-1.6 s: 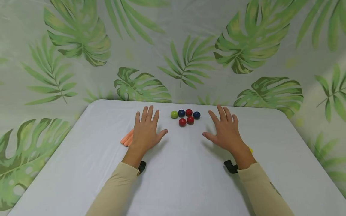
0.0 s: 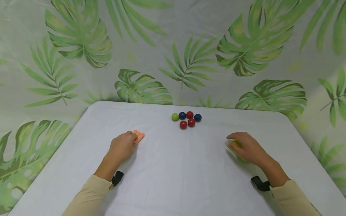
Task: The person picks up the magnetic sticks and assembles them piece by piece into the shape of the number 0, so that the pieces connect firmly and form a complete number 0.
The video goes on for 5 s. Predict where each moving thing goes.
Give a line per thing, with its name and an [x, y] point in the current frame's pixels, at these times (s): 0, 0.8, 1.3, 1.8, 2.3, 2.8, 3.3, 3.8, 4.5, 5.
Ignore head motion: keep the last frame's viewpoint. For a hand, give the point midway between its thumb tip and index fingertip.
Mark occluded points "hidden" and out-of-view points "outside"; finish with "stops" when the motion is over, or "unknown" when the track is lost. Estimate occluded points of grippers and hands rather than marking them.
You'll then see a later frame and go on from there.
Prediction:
orange magnetic stick: [139, 139] [161, 139] [179, 138] stops
red magnetic ball: [191, 123] [191, 123] [191, 123] [191, 123] [191, 123] [191, 123] [192, 125] [199, 129] [203, 135] [205, 135]
left hand: [138, 143] [162, 139] [181, 137] stops
right hand: [229, 141] [227, 140] [222, 140] [217, 139] [211, 136] [201, 124] [195, 124] [199, 129] [203, 134] [205, 134]

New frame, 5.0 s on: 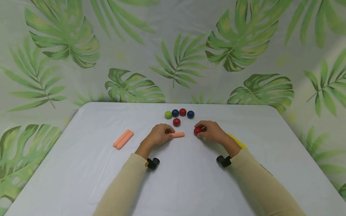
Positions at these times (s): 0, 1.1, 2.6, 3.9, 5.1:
orange magnetic stick: [175, 136] [176, 133] [185, 132] stops
red magnetic ball: [177, 122] [177, 122] [177, 122] [175, 124] [167, 127]
left hand: [176, 134] [177, 132] [186, 131] [178, 123] [171, 127]

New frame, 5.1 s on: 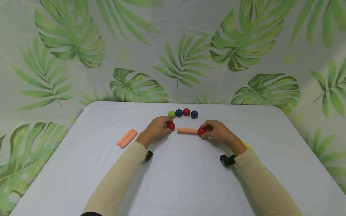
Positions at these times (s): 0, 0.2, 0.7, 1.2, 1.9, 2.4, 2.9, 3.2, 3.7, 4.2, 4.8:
orange magnetic stick: [129, 139] [129, 139] [129, 139] [129, 139] [129, 139] [129, 139] [129, 139] [129, 139] [129, 139] [132, 141] [136, 142]
left hand: [174, 126] [175, 126] [175, 128] [176, 129] [176, 129] [177, 128] [175, 127] [173, 126] [168, 124] [139, 130] [142, 139]
right hand: [203, 132] [203, 131] [203, 131] [202, 131] [201, 130] [202, 130] [199, 129] stops

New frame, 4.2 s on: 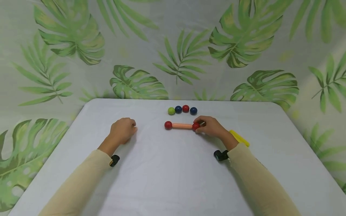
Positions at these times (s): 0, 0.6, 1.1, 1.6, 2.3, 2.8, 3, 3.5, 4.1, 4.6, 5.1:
orange magnetic stick: [132, 137] [136, 139] [149, 141] [162, 137] [166, 136] [166, 137] [165, 137] [166, 137] [166, 134] stops
left hand: [139, 127] [142, 135] [155, 133] [166, 128] [169, 128] [170, 129] [169, 129] [169, 128] stops

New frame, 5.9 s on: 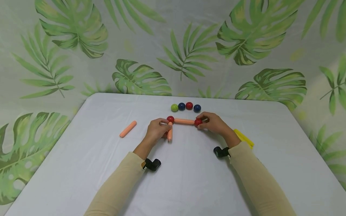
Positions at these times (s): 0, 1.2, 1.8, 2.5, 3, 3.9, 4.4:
left hand: [173, 124] [169, 116] [174, 119] stops
right hand: [199, 122] [199, 122] [200, 122] [201, 122] [201, 119] [201, 109] [204, 107]

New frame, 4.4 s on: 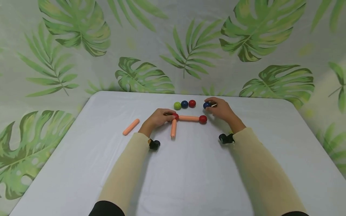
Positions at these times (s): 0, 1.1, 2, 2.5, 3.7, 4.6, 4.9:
blue magnetic ball: [207, 106] [194, 131] [179, 142] [180, 138] [175, 137] stops
right hand: [208, 105] [195, 130] [182, 143] [182, 139] [178, 137] stops

